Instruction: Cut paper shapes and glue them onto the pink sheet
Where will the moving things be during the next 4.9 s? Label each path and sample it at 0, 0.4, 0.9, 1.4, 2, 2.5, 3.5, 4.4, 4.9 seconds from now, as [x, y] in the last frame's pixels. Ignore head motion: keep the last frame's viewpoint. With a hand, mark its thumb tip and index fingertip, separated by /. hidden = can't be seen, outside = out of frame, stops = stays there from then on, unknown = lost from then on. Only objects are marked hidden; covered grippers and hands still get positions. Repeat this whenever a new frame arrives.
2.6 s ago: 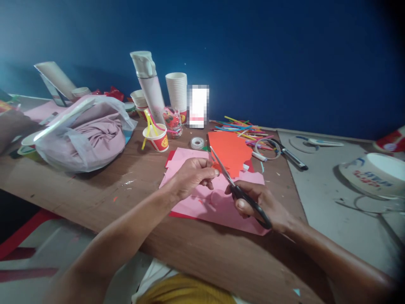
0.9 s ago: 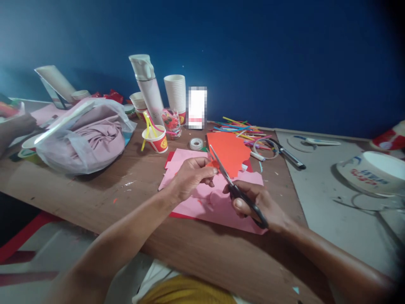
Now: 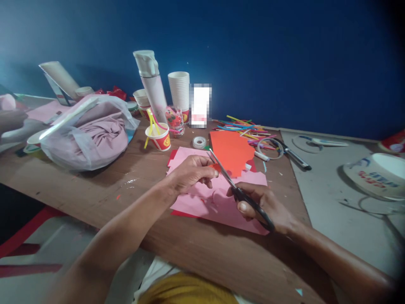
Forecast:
right hand: [233, 209]/[228, 198] [234, 210]/[230, 199] [232, 202]/[231, 194] [232, 202]/[230, 195] [232, 205]/[230, 198] [232, 209]/[230, 201] [229, 201]/[228, 196] [227, 204]/[228, 202] [228, 207]/[227, 201]

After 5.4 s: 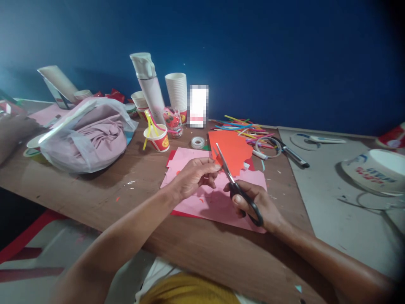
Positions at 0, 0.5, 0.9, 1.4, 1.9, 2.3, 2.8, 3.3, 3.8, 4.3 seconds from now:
left hand: [221, 168]/[218, 172] [216, 170]/[214, 173] [214, 172]/[214, 173] [215, 172]/[213, 172] [218, 167]/[215, 172] [215, 169]/[213, 171] [213, 171]/[214, 171] [221, 165]/[220, 171] [216, 169]/[213, 173] [213, 172]/[212, 173]
right hand: [229, 199]/[228, 194] [227, 204]/[223, 197] [227, 206]/[226, 201] [227, 205]/[225, 201] [228, 201]/[226, 197] [226, 205]/[223, 198] [227, 206]/[224, 198] [228, 199]/[226, 193] [226, 205]/[223, 197] [227, 206]/[225, 201]

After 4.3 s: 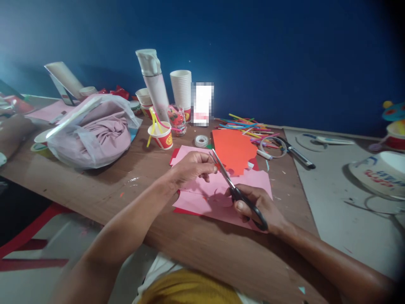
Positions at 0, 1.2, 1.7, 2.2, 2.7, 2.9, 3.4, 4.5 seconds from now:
black-handled scissors: [237, 193] [239, 191] [239, 192] [239, 189] [246, 173] [246, 177] [243, 186] [243, 189]
small orange paper cutout: [216, 165] [220, 165] [218, 166] [217, 166] [217, 162] [221, 168] [226, 171] [224, 173]
left hand: [218, 170]/[216, 171] [222, 169]/[219, 172] [219, 171]/[219, 171] [218, 170]/[218, 172] [217, 165]/[221, 169] [220, 166]/[221, 172] [227, 173]/[227, 175] [224, 177]/[226, 178]
right hand: [231, 205]/[229, 200] [231, 203]/[230, 198] [231, 206]/[227, 197] [232, 202]/[228, 194] [238, 182]/[236, 174] [238, 186]/[235, 176] [241, 198]/[231, 190] [240, 201]/[236, 196]

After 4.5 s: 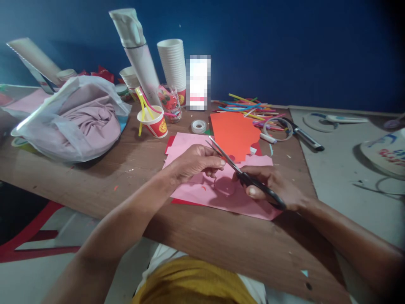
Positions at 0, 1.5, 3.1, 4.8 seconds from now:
black-handled scissors: [246, 177] [256, 169] [255, 168] hidden
small orange paper cutout: [223, 160] [200, 143] [176, 155] [182, 151]
left hand: [224, 165]/[226, 166] [203, 145]/[200, 149] [179, 162]/[181, 162] [186, 153]/[185, 151]
right hand: [242, 191]/[237, 185] [267, 180]/[257, 165] [252, 173]/[253, 172] unknown

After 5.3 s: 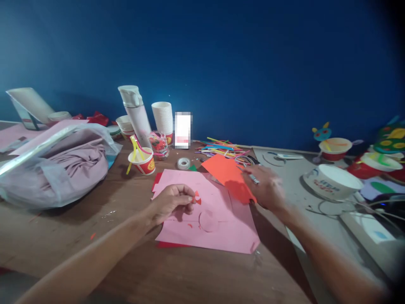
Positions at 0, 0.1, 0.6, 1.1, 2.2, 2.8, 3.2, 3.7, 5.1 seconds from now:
large orange paper sheet: [229, 176] [229, 176] [229, 176] [229, 176] [229, 176] [232, 158] [221, 167] [219, 171] [222, 176]
small orange paper cutout: [193, 200] [197, 205] [193, 203] [203, 214] hidden hidden hidden hidden hidden
orange paper offcut: [198, 198] [198, 198] [198, 198] [198, 198] [198, 198] [198, 198] [196, 198] [199, 196] [152, 125]
left hand: [195, 201]/[193, 198] [200, 205]/[197, 201] [192, 204]/[195, 202] [206, 213]/[199, 215] [192, 211]/[197, 211] [194, 206]/[198, 204] [196, 202]/[198, 198] [197, 197]/[195, 197] [150, 126]/[150, 127]
right hand: [244, 177]/[241, 174] [228, 195]/[225, 197] [208, 213]/[208, 216] [210, 213]/[210, 217] [209, 222]/[207, 219] [250, 178]/[249, 180] [249, 180]/[248, 185] [244, 184]/[248, 193] [245, 183]/[239, 183]

